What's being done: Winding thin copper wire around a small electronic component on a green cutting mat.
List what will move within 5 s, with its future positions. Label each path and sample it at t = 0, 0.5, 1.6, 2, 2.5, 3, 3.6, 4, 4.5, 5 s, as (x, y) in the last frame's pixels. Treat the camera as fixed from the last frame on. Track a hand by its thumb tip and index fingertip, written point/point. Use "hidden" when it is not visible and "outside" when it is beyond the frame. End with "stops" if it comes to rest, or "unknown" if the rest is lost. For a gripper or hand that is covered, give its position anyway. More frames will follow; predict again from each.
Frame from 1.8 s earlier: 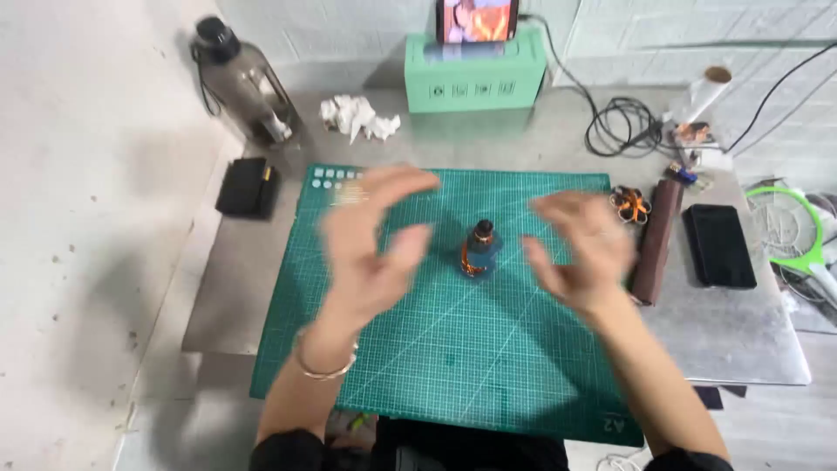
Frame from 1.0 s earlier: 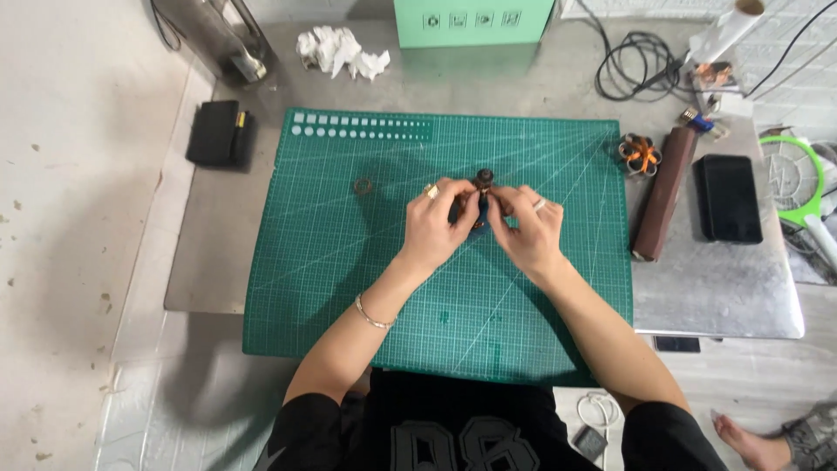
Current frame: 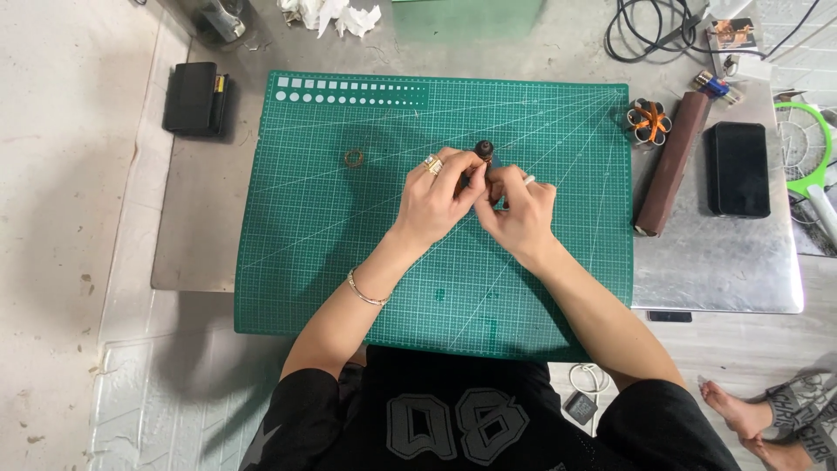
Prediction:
left hand: (482, 164)/(480, 163) (483, 181)/(468, 178) (474, 171)/(473, 165) (477, 172)/(476, 169) (471, 168)/(466, 172) (476, 166)/(473, 163) (478, 162)/(473, 166) (462, 166)/(459, 172) (471, 173)/(469, 160) (474, 166)/(474, 165)
right hand: (485, 176)/(487, 185) (491, 171)/(486, 163) (484, 158)/(478, 163) (490, 164)/(484, 164) (507, 174)/(502, 175) (489, 166)/(485, 166) (488, 163)/(486, 166) (504, 164)/(502, 172) (506, 176)/(505, 163) (488, 163)/(486, 164)

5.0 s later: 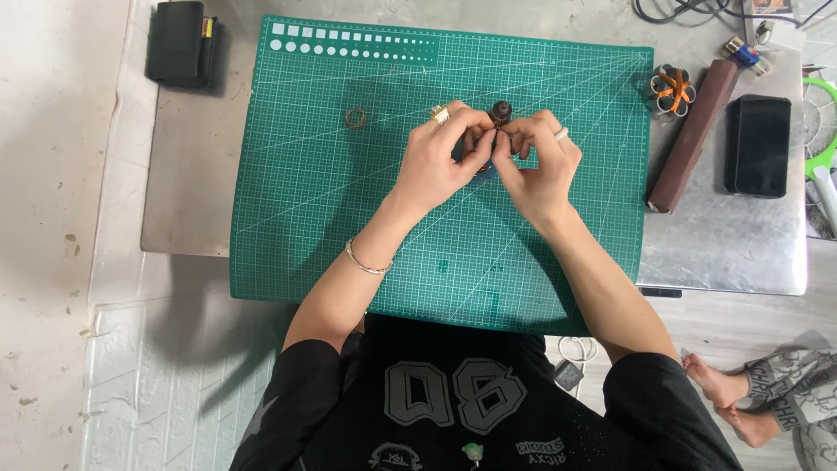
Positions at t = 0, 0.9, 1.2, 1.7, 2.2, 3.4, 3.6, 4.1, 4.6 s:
left hand: (490, 130)/(491, 129) (491, 127)/(489, 129) (493, 126)/(492, 130) (469, 124)/(464, 132) (483, 138)/(480, 124) (470, 136)/(466, 135) (471, 136)/(470, 122) (489, 131)/(489, 126) (492, 133)/(494, 130)
right hand: (505, 128)/(503, 129) (503, 129)/(500, 126) (506, 127)/(502, 127) (518, 134)/(517, 138) (503, 135)/(510, 136) (532, 145)/(538, 153) (543, 139)/(544, 145) (502, 128)/(503, 127) (503, 134)/(500, 130)

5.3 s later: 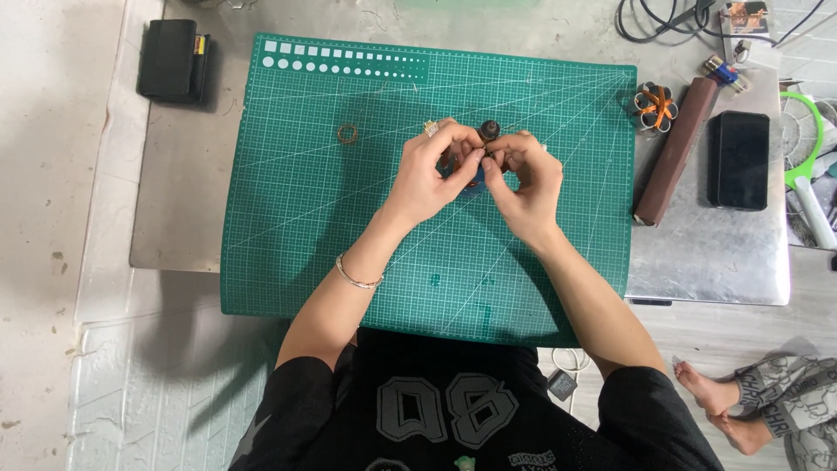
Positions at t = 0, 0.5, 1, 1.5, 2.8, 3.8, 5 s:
right hand: (486, 156)/(486, 146) (484, 156)/(484, 146) (486, 155)/(487, 146) (488, 156)/(486, 147) (490, 140)/(498, 118) stops

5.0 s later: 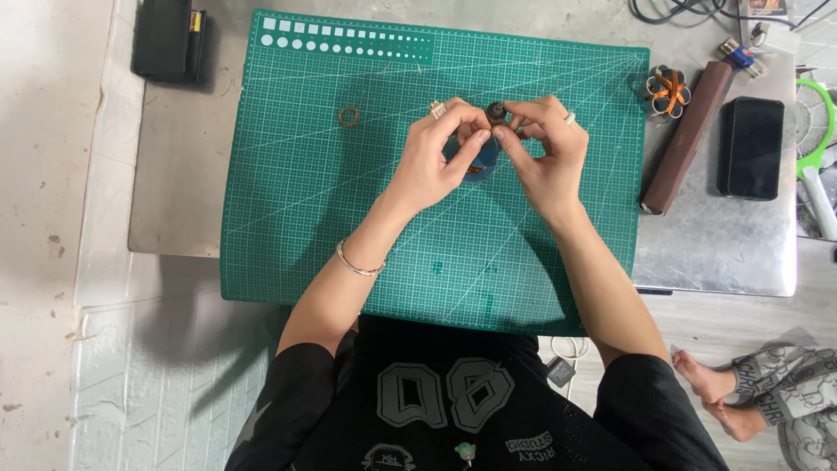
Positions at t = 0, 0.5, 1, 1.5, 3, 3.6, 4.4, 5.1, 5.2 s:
left hand: (484, 131)/(490, 129) (486, 134)/(487, 128) (482, 130)/(486, 132) (465, 133)/(468, 135) (473, 132)/(473, 132) (487, 129)/(483, 127) (489, 143)/(486, 136) (472, 138)/(471, 143) (469, 137)/(467, 141)
right hand: (496, 125)/(505, 102) (490, 139)/(497, 134) (506, 132)/(505, 137) (523, 137)/(522, 145) (501, 142)/(500, 150) (484, 155)/(483, 162) (485, 130)/(480, 124) (519, 138)/(514, 139) (516, 141)/(514, 143)

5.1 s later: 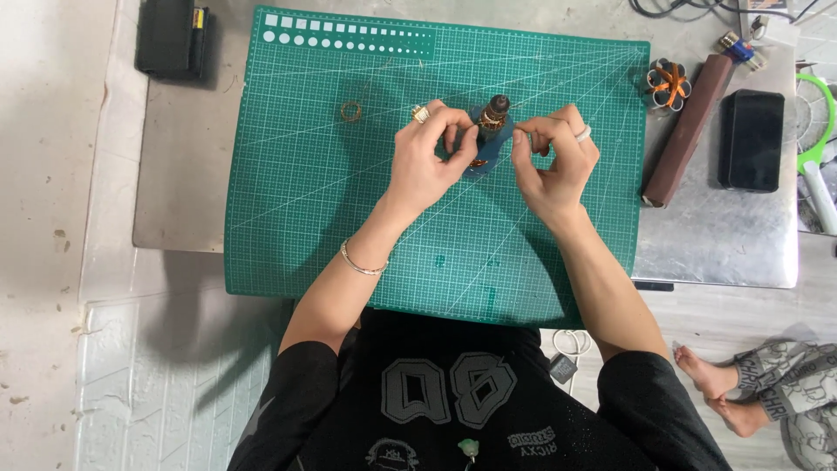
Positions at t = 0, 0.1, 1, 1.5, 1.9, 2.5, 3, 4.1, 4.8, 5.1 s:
left hand: (475, 128)/(473, 132) (471, 126)/(469, 130) (490, 128)/(488, 117) (491, 121)/(487, 118) (484, 113)/(479, 118) (489, 118)/(484, 121) (465, 113)/(458, 119) (486, 121)/(481, 122) (478, 131)/(471, 122) (483, 129)/(476, 118)
right hand: (522, 126)/(517, 128) (518, 130)/(516, 132) (504, 127)/(510, 127) (498, 122)/(501, 128) (503, 121)/(507, 134) (501, 123)/(506, 133) (514, 128)/(516, 136) (502, 121)/(506, 134) (537, 138)/(535, 145) (520, 131)/(523, 131)

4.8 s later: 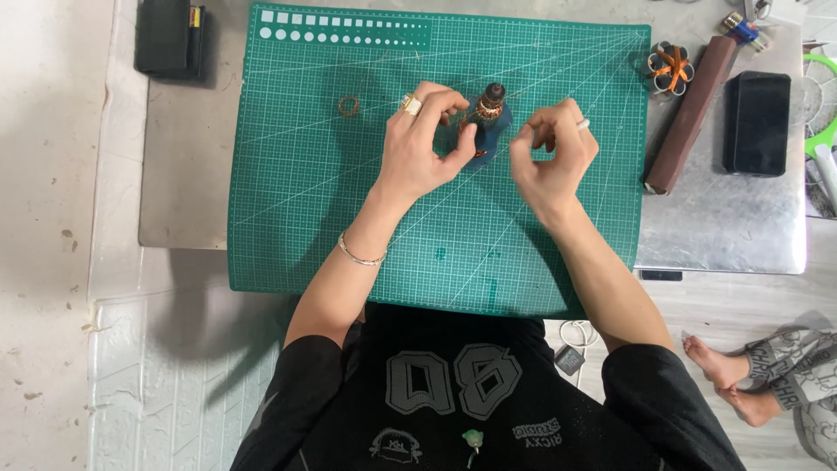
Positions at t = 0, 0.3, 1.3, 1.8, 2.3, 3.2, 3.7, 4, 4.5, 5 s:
left hand: (471, 118)/(465, 109) (477, 117)/(470, 106) (474, 109)/(473, 106) (484, 107)/(486, 104) (490, 106)/(491, 102) (488, 125)/(482, 113) (483, 127)/(482, 118) (487, 123)/(481, 117) (487, 117)/(481, 115) (479, 112)/(470, 117)
right hand: (533, 124)/(530, 131) (514, 118)/(517, 117) (506, 117)/(503, 116) (499, 117)/(496, 121) (492, 120)/(490, 125) (485, 115)/(486, 100) (489, 102)/(483, 99) (488, 104)/(485, 107) (494, 105)/(497, 110) (514, 114)/(510, 116)

